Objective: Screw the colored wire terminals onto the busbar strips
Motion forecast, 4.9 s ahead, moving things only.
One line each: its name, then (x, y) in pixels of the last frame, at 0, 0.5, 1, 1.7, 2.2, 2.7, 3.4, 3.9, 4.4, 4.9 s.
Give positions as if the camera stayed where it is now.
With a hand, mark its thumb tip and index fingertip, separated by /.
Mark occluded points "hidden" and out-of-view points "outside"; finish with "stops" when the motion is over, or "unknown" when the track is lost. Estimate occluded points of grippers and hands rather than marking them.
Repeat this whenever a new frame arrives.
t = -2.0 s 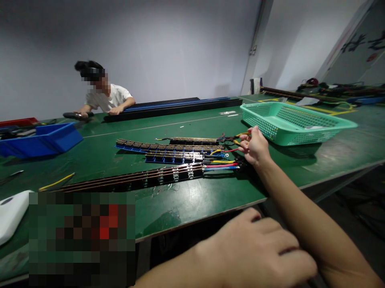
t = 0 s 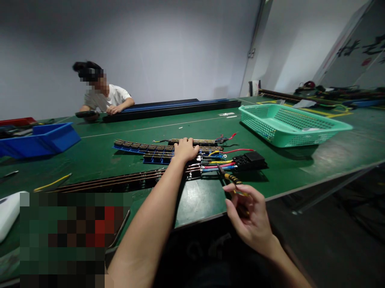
yellow and black needle-nose pliers: (232, 186) (218, 179) (231, 181) (219, 171) (224, 170) (242, 166) (220, 166) (228, 150) (236, 134) (232, 133)
right hand: (228, 204)/(235, 189) (208, 200)/(205, 191) (232, 170)/(229, 180) (225, 163)/(220, 165) (237, 163)/(228, 167) (249, 175)/(245, 165) (210, 170)/(210, 172) unknown

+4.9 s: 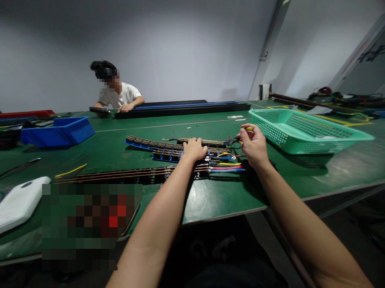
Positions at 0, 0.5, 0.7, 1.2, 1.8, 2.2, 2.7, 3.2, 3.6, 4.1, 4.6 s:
yellow and black needle-nose pliers: (244, 135) (247, 136) (233, 142) (238, 141) (243, 165) (259, 200) (228, 181) (240, 187) (242, 186) (240, 171) (224, 175)
black connector box with colored wires: (251, 166) (251, 166) (251, 166) (251, 166) (251, 166) (251, 166) (262, 157) (264, 163) stops
right hand: (239, 129)/(241, 129) (243, 128)/(242, 129) (226, 138)/(226, 140) (239, 131)/(238, 140) (235, 166)/(239, 156) (254, 217)/(262, 191) (226, 195)/(215, 184) (230, 188)/(236, 191) (236, 189)/(238, 189) (240, 179)/(241, 169) (213, 188)/(214, 186)

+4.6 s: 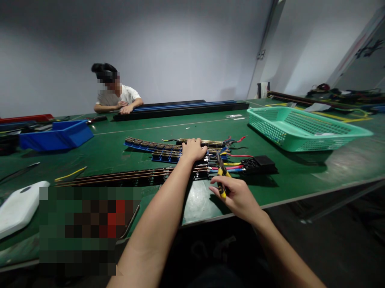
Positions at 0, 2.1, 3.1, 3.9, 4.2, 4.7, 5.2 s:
yellow and black needle-nose pliers: (222, 174) (252, 127) hidden (238, 194) (244, 200) (226, 177) (226, 178)
black connector box with colored wires: (259, 165) (259, 165) (259, 165) (259, 165) (259, 165) (259, 149) (258, 158)
right hand: (212, 188)/(213, 185) (249, 121)/(250, 118) unknown

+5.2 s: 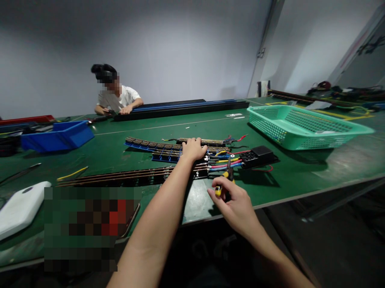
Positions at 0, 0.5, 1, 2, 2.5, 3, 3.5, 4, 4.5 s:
yellow and black needle-nose pliers: (226, 177) (240, 194) (238, 170) (241, 169) (230, 166) (219, 169) (248, 163) (248, 161) (233, 162)
right hand: (212, 189)/(216, 188) (228, 196)/(228, 190) (251, 169)/(237, 170) (246, 173)/(241, 166) (228, 165)/(223, 162) (211, 174)/(209, 172) (248, 159)/(241, 153) (253, 153)/(245, 151) (228, 161)/(226, 160)

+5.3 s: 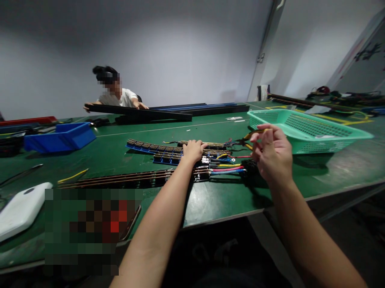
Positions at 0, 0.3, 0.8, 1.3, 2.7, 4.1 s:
yellow and black needle-nose pliers: (249, 142) (243, 134) (226, 151) (246, 141) (230, 186) (235, 203)
right hand: (263, 127)/(257, 129) (248, 119)/(245, 122) (217, 154)/(222, 154) (249, 125)/(247, 133) (226, 203)/(225, 192) (221, 206)/(226, 207)

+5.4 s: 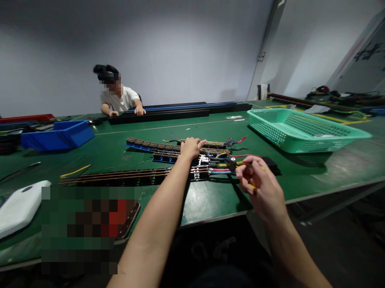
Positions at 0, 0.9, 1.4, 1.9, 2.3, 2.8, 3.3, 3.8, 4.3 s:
yellow and black needle-nose pliers: (242, 169) (246, 161) (244, 157) (246, 129) (225, 147) (239, 144) (216, 162) (231, 197) (226, 186)
right hand: (252, 159)/(246, 163) (251, 148)/(245, 153) (237, 153)/(233, 153) (240, 119)/(242, 120) (215, 148)/(220, 149) (250, 124)/(240, 134) (207, 164)/(207, 162) (224, 227)/(226, 203) (216, 201)/(213, 187)

